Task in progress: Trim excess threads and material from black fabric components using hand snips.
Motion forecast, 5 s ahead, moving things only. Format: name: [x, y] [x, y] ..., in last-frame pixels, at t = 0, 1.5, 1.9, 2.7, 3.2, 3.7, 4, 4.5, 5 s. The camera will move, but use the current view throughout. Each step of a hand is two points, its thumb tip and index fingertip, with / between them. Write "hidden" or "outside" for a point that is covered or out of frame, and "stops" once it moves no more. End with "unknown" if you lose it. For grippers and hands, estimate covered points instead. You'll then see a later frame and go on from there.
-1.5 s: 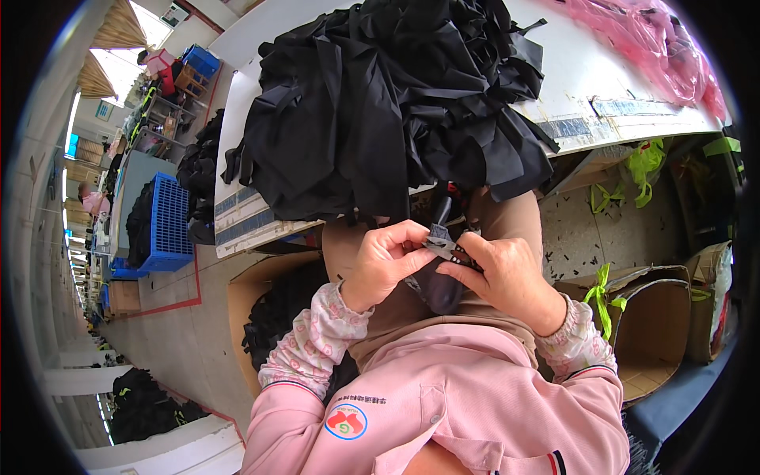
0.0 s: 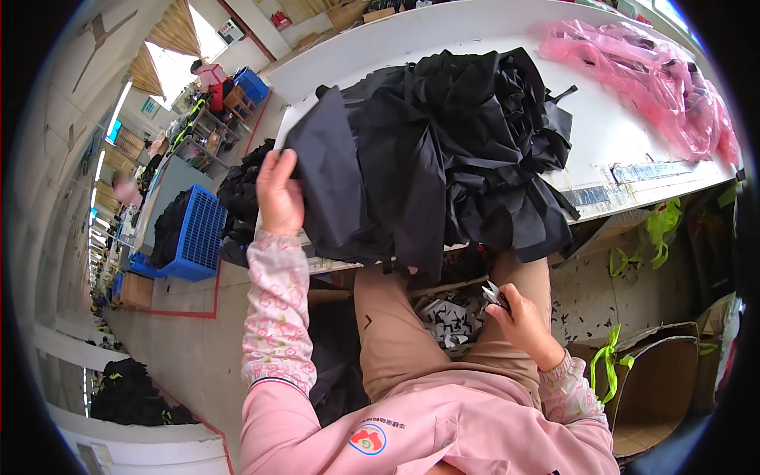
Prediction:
metal thread snips: [496, 297] hidden [510, 284] [486, 291] [483, 309] [498, 295] [495, 296] [489, 282] [469, 296]
black fabric piece with strap: [327, 166] [450, 262] [471, 278] [458, 304] [458, 317] [475, 319] [475, 324] [464, 320] [441, 282]
left hand: [288, 156]/[292, 148] [420, 277]/[433, 275] [439, 301]/[439, 289] [451, 295]/[452, 286] [447, 313]/[448, 300] [458, 310]/[466, 294] [460, 316]/[466, 304] [457, 318]/[461, 302] [445, 295]/[446, 285]
right hand: [489, 311]/[501, 299] [475, 304]/[485, 258] [482, 283]/[491, 257] [465, 294]/[472, 276] [466, 311]/[471, 300] [479, 302]/[485, 301] [475, 301]/[482, 300] [469, 292]/[477, 279] [464, 313]/[466, 321]

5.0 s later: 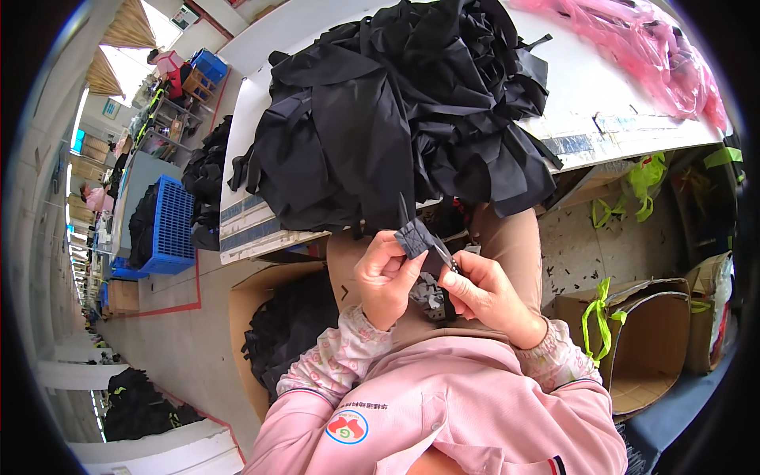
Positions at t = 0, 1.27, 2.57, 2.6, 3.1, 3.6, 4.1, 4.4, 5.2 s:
metal thread snips: [448, 258] [459, 255] [469, 288] [468, 289] [454, 310] [450, 317] [459, 277] stops
black fabric piece with strap: [416, 242] [435, 261] [432, 304] [432, 304] [431, 328] [427, 336] [435, 284] [436, 282] [429, 283]
left hand: [421, 258]/[420, 246] [430, 273]/[433, 263] [423, 306]/[428, 303] [422, 307]/[427, 304] [417, 324]/[423, 325] [416, 334]/[421, 333] [433, 276]/[440, 268] [434, 277]/[441, 269] [424, 280]/[427, 272]
right hand: [443, 277]/[447, 286] [450, 273]/[467, 281] [467, 311]/[489, 295] [466, 312]/[489, 296] [458, 332]/[473, 309] [454, 337]/[466, 315] [452, 298]/[476, 281] [449, 294]/[474, 279] [452, 294]/[479, 284]

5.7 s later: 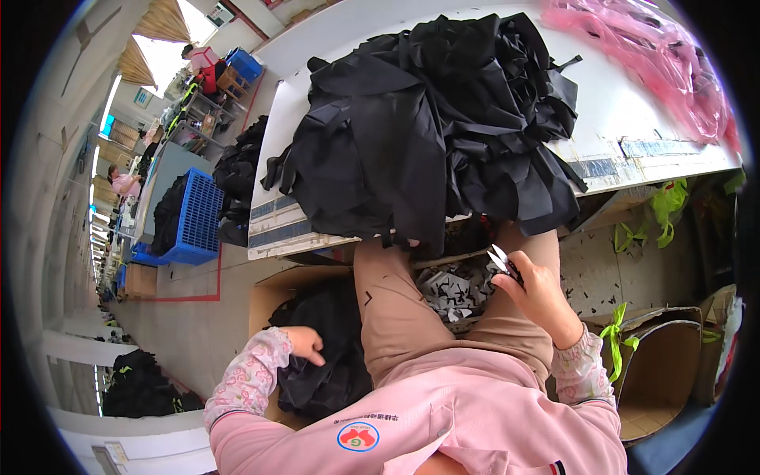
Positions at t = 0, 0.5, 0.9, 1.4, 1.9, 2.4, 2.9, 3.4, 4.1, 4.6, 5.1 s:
metal thread snips: [506, 265] [483, 287] [497, 274] [484, 235] [487, 287] [478, 269] [470, 255] [518, 275] [581, 303] hidden hidden
black fabric piece with strap: [401, 160] [387, 153] [348, 140] [404, 198] [417, 241] [434, 280] [414, 247] [527, 312] [546, 343] [628, 341] [648, 316]
pile of black fabric pieces: [427, 128] [427, 128] [427, 128] [427, 128] [427, 128] [427, 128] [427, 128] [427, 128] [427, 128] [418, 115] [426, 91]
left hand: [321, 361]/[320, 346] [416, 141]/[403, 137] [305, 117]/[305, 118] [448, 285]/[443, 285] [377, 184]/[400, 181] [385, 180]/[379, 173] [377, 203]/[370, 180] [324, 242]/[317, 216] [415, 139]/[394, 90] [394, 143]/[396, 106] [320, 10]/outside
right hand: [496, 281]/[511, 267] [478, 304]/[490, 286] [489, 286]/[502, 276] [464, 240]/[465, 206] [457, 311]/[449, 306] [500, 305]/[497, 294] [448, 253]/[451, 230] [554, 287]/[536, 289] [569, 331]/[555, 336] unknown

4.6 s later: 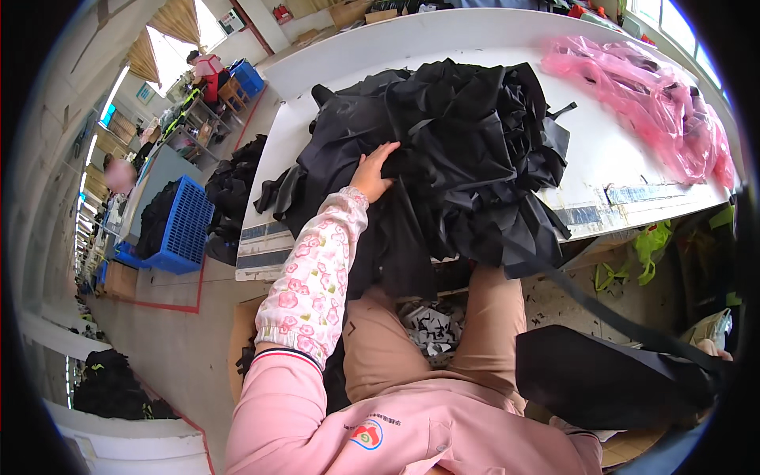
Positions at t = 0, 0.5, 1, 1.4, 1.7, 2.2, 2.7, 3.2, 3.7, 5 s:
metal thread snips: hidden hidden hidden hidden hidden [540, 262] [471, 286] [480, 288] [477, 304] [472, 305]
black fabric piece with strap: [606, 380] [623, 359] [452, 164] [402, 276] [440, 247] [471, 256] [462, 262] [449, 299] [450, 315] [444, 295]
pile of black fabric pieces: [425, 164] [436, 144] [486, 112] [434, 175] stops
left hand: [396, 181]/[402, 145] [342, 41]/[349, 20] [393, 159]/[394, 131] [305, 221]/[343, 194] [379, 243]/[402, 230] [429, 289]/[430, 267] [448, 296]/[437, 263] [444, 302]/[447, 284] [437, 296]/[443, 286] [434, 298]/[435, 289]
right hand: [715, 355]/[708, 363] [675, 316]/[668, 322] [519, 210]/[498, 168] [358, 221]/[364, 197] [473, 245]/[481, 226] [514, 257]/[524, 244] [454, 289]/[469, 270] [462, 295]/[470, 290] [455, 308]/[465, 299] [458, 320]/[470, 322]

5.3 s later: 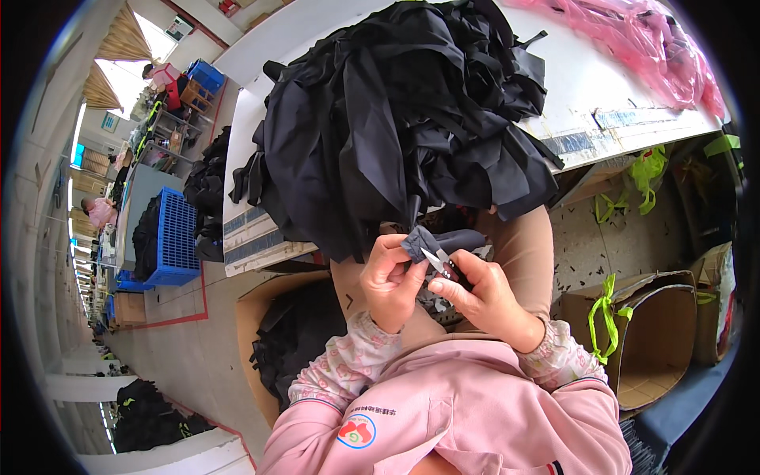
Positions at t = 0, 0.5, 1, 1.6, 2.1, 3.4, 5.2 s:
metal thread snips: [445, 267] [448, 261] [456, 263] [466, 280] [471, 281] [474, 282] [476, 251]
black fabric piece with strap: [432, 246] [437, 248] [440, 259] [446, 290] [447, 300] [443, 293] [320, 369]
left hand: [426, 262]/[423, 252] [432, 267]/[430, 258] [435, 275]/[435, 263] [429, 289]/[436, 282] [431, 304]/[434, 298] [441, 280]/[445, 277] [338, 338]/[334, 332]
right hand: [434, 287]/[453, 284] [438, 283]/[456, 281] [446, 280]/[461, 284] [459, 301]/[484, 288] [466, 305]/[488, 292] [467, 306]/[487, 289] [467, 263]/[482, 250]

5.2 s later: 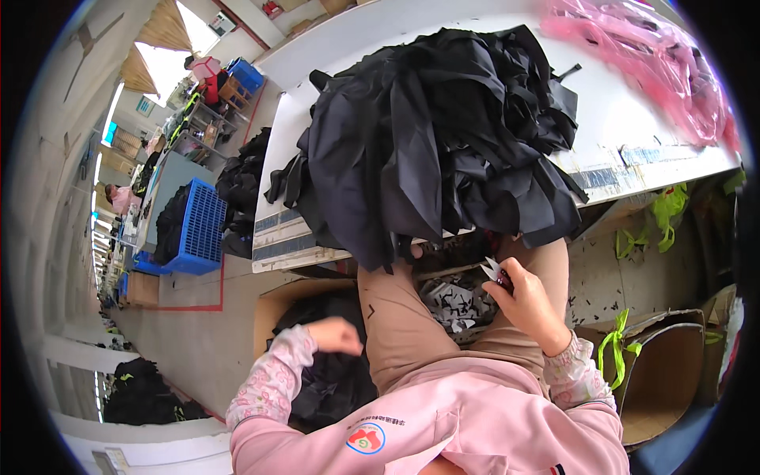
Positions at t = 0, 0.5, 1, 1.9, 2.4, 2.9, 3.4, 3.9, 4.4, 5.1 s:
metal thread snips: [498, 274] [501, 291] [521, 251] [555, 244] [545, 255] [548, 256] [497, 273] [505, 280] [508, 281] [507, 259]
black fabric piece with strap: [347, 184] [337, 175] [463, 286] [493, 310] [469, 289] [473, 268] [462, 256] [466, 288] [483, 301] [466, 304]
left hand: [354, 346]/[350, 340] [318, 154]/[314, 150] [458, 301]/[458, 293] [456, 289]/[481, 279] [444, 262]/[463, 255] [444, 280]/[452, 267] [457, 283]/[445, 245] [453, 281]/[458, 265] [464, 290]/[471, 280] [459, 303]/[463, 294]
right hand: [488, 285]/[503, 274] [490, 296]/[496, 289] [489, 262]/[485, 248] [534, 242]/[527, 247] [523, 250]/[519, 261] [529, 251]/[525, 259] [470, 280]/[481, 253] [473, 288]/[487, 273] [484, 287]/[492, 282] [472, 287]/[476, 270]

